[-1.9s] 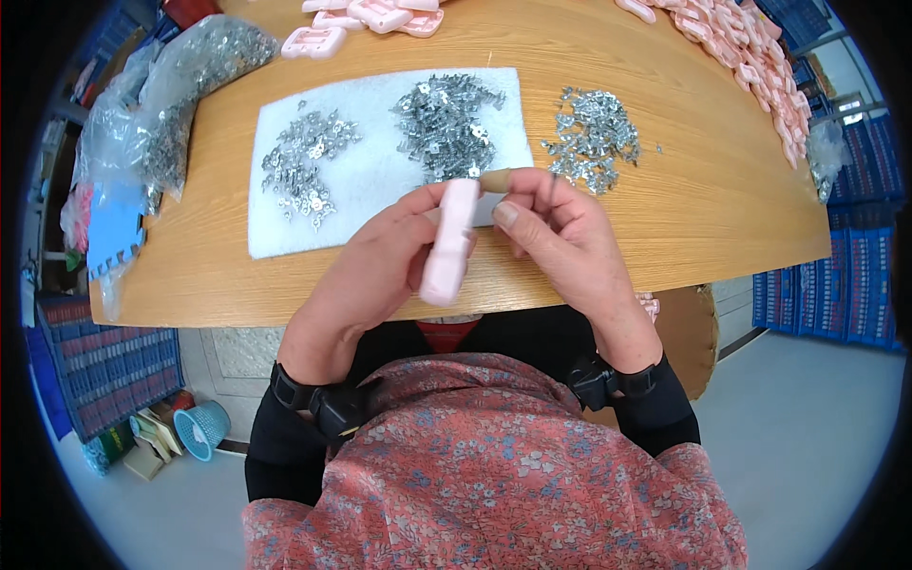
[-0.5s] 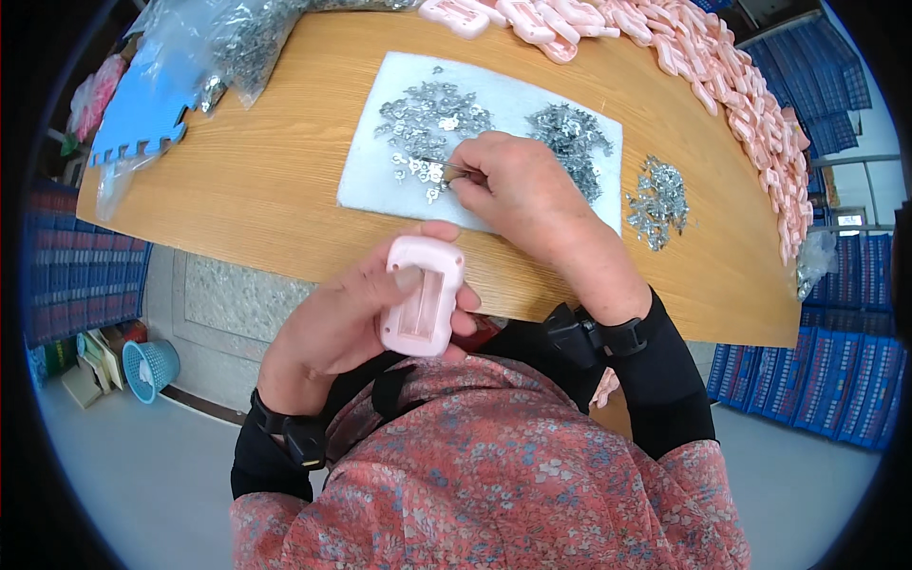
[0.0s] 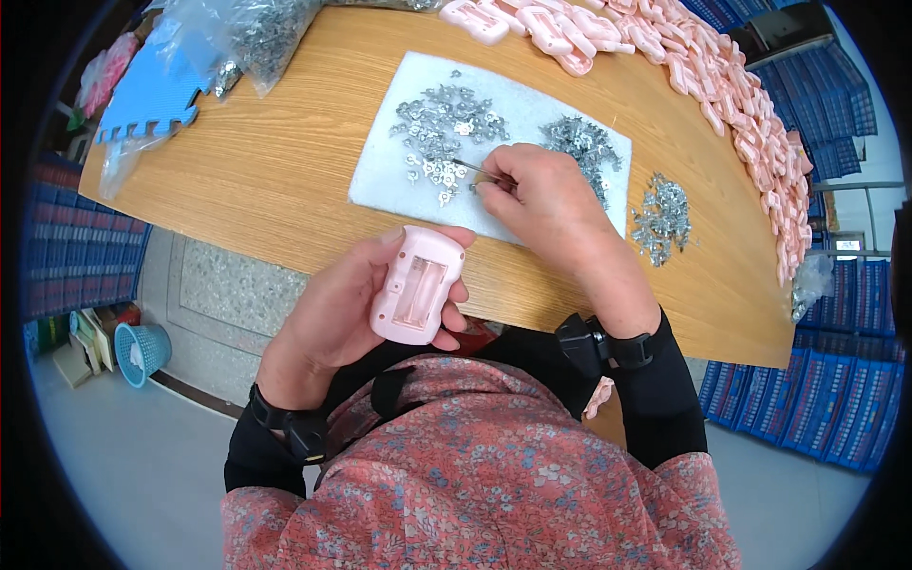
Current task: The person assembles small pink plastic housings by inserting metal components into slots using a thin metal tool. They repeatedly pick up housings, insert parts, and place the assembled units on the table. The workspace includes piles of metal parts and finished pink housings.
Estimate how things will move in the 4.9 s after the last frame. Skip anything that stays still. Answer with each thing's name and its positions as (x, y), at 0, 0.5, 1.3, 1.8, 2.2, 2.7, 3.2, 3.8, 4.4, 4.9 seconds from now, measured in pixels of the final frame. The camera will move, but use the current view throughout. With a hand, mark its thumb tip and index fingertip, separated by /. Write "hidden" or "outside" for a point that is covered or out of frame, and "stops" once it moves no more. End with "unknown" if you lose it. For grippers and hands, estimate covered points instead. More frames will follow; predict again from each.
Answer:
pink plastic housing: (418, 285) (431, 247) (427, 245) (429, 247) (430, 249) (430, 251) (435, 246) (455, 251) (489, 277) (464, 264)
thin metal tool: (480, 171) (554, 209) (512, 156) (503, 147) (508, 155) (513, 161) (546, 208) (497, 252) (558, 211) (573, 222)
left hand: (392, 224)/(465, 239) (401, 175)/(480, 198) (400, 180)/(474, 199) unknown
right hand: (488, 191)/(495, 181) (517, 209)/(528, 200) (521, 167)/(518, 153) (523, 166)/(521, 156) (524, 168)/(526, 160) (521, 177)/(523, 169) (502, 212)/(508, 204) (489, 242)/(493, 221) (510, 235)/(506, 227) (529, 234)/(527, 222)

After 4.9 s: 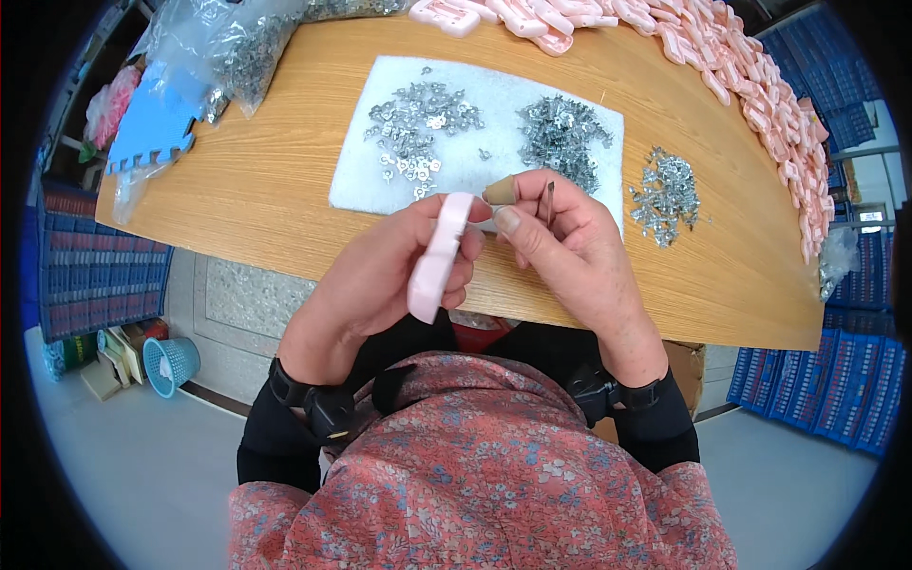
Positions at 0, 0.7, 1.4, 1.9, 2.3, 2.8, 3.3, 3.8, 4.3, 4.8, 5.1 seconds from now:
pink plastic housing: (439, 256) (436, 271) (536, 228) (521, 283) (528, 255) (594, 215) (566, 232) (565, 263) (562, 268) (573, 281) (584, 277)
thin metal tool: (547, 204) (546, 209) (597, 278) (664, 247) (662, 217) (663, 255) (665, 248) (629, 249) (604, 244) (636, 244) (645, 258)
small metal contact: hidden hidden hidden (644, 218) (633, 204) (619, 237) (617, 233) (588, 237) (582, 244) hidden hidden
left hand: (445, 214)/(486, 211) (439, 215)/(498, 239) (500, 207)/(508, 188) (543, 265)/(550, 259) (562, 267)/(560, 219) (623, 248)/(622, 193) (592, 202)/(601, 196) (557, 194)/(602, 235) (562, 207)/(593, 233) (576, 233)/(586, 222) (578, 244)/(588, 227)
right hand: (498, 221)/(500, 209) (493, 235)/(496, 229) (535, 279)/(568, 228) (638, 238)/(650, 220) (643, 214)/(649, 208) (628, 247)/(639, 243) (623, 246)/(627, 245) (601, 253)/(606, 245) (595, 255)/(608, 246) (597, 255)/(596, 244) (621, 251)/(617, 236)

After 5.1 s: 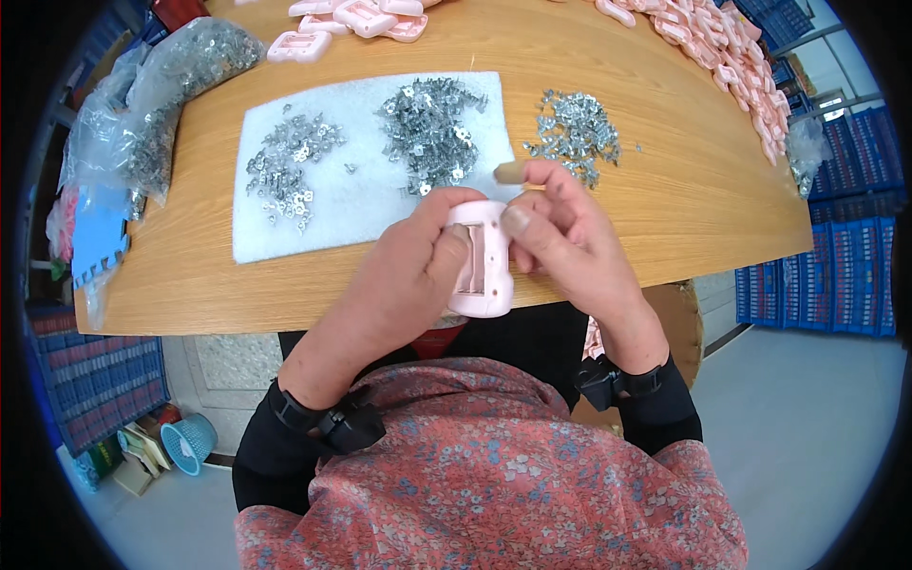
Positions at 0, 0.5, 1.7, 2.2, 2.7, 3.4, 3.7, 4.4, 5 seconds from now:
pink plastic housing: (480, 258) (418, 242) (419, 227) (490, 210) (641, 306) hidden hidden hidden hidden
pink plastic housing: (365, 17) (365, 17) (365, 17) (365, 17) (365, 17) (379, 10) outside (390, 198) (459, 222)
thin metal tool: (542, 217) (528, 215) (505, 261) (559, 202) (627, 264) (673, 313) (670, 269) (598, 209) (563, 211)
left hand: (461, 226)/(477, 203) (427, 198)/(481, 214) (443, 208)/(456, 187) (452, 200)/(464, 163) (430, 158)/(450, 141) (372, 26)/outside outside (390, 143)/(428, 133) (488, 211)/(481, 169)
right hand: (506, 218)/(505, 203) (476, 227)/(475, 190) (459, 261)/(448, 239) (525, 231)/(494, 197) (658, 327)/(640, 294) (661, 306)/(663, 293) (649, 258)/(654, 249) (586, 208)/(593, 200) (577, 226)/(580, 222)

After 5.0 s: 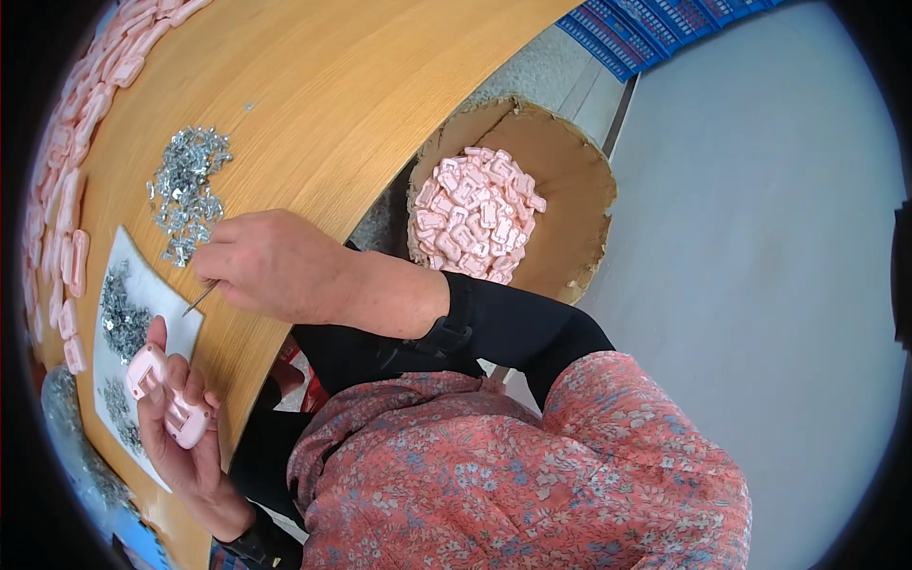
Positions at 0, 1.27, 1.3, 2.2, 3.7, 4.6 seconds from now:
pink plastic housing: (167, 396) (168, 396) (163, 403) (173, 452) (194, 403) (185, 422)
thin metal tool: (200, 298) (212, 290) (207, 296) (202, 355) (196, 320) (186, 320)
small metal contact: hidden (188, 327) (186, 330) (220, 400) (196, 356) hidden
left hand: (158, 384)/(159, 321) (142, 343)/(186, 297) (142, 348)/(184, 304) (127, 405)/(149, 346) (190, 369)/(206, 325) (177, 378)/(185, 338)
right hand: (228, 282)/(226, 276) (201, 322)/(201, 311) (199, 328)/(197, 318) (228, 399)/(219, 395) (203, 352)/(204, 332) (185, 365)/(185, 347)

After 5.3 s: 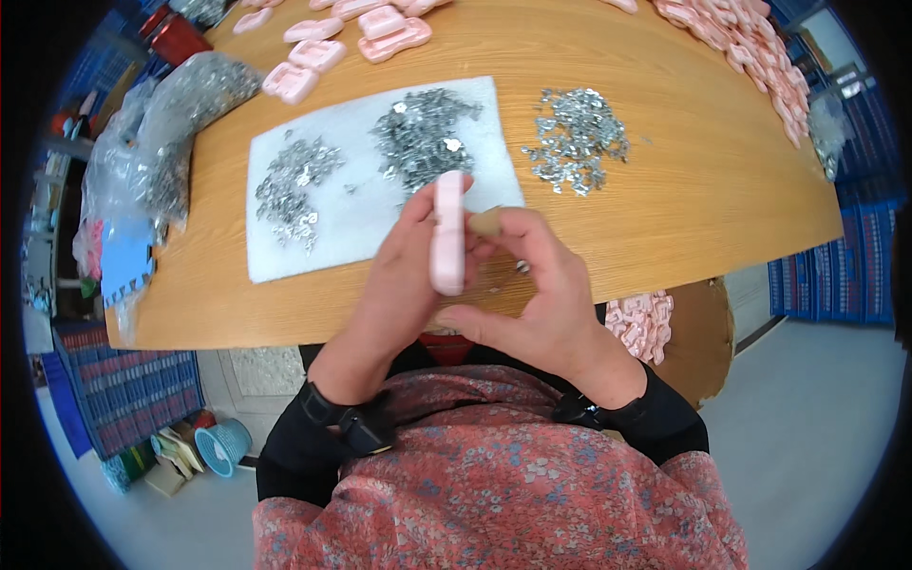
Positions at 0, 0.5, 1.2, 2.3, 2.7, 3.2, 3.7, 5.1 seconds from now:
pink plastic housing: (449, 234) (450, 323) (329, 271) (371, 263) (381, 272) (396, 283) (349, 278) (299, 306)
thin metal tool: (522, 265) (506, 290) (389, 172) (433, 214) (437, 199) (447, 207) (454, 225) (436, 179)
left hand: (447, 205)/(466, 185) (458, 284)/(496, 255) (289, 242)/(344, 213) (333, 231)/(385, 212) (343, 235)/(395, 214) (386, 267)/(390, 227) (343, 248)/(384, 237) (268, 285)/(295, 244)
right hand: (453, 301)/(480, 232) (462, 318)/(447, 289) (349, 211)/(366, 199) (395, 225)/(401, 201) (392, 228)/(400, 217) (395, 246)/(403, 234) (398, 253)/(392, 219) (415, 189)/(413, 175)

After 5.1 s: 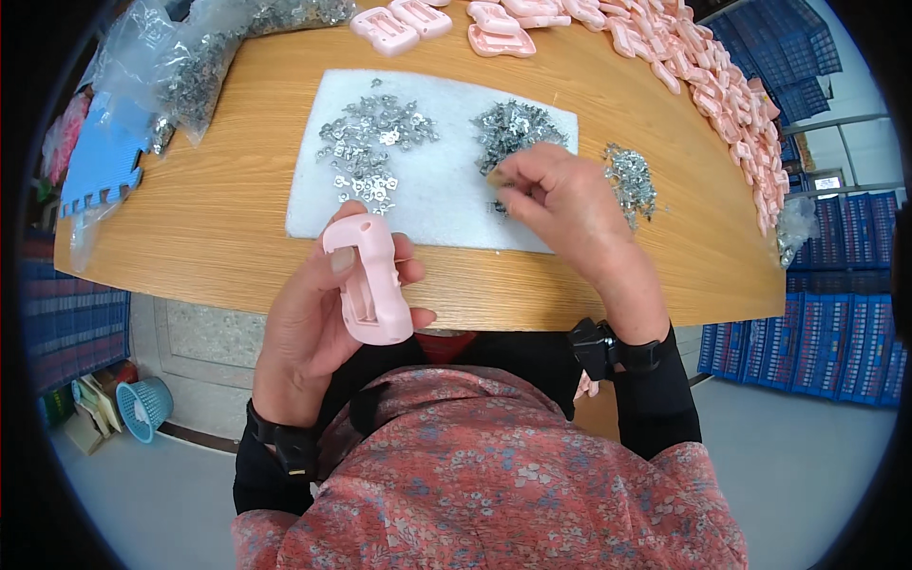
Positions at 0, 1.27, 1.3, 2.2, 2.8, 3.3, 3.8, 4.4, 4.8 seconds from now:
pink plastic housing: (368, 279) (459, 289) (459, 289) (463, 283) (467, 290) (453, 288) (503, 307) hidden hidden
thin metal tool: (530, 191) (498, 233) (505, 234) (536, 257) (568, 227) (561, 238) (594, 263) (653, 300) (676, 316)
left hand: (344, 246)/(370, 206) (443, 231)/(486, 235) (445, 232)/(488, 235) (452, 227)/(489, 223) (471, 256)/(490, 241) (463, 255)/(502, 262) (517, 265)/(558, 286) (578, 255)/(575, 246) (495, 25)/outside
right hand: (507, 192)/(507, 179) (479, 241)/(487, 231) (479, 240)/(486, 233) (487, 253)/(492, 239) (513, 244)/(505, 227) (503, 262)/(501, 246) (545, 280)/(533, 264) (673, 370)/(676, 364) (669, 299)/(678, 290)

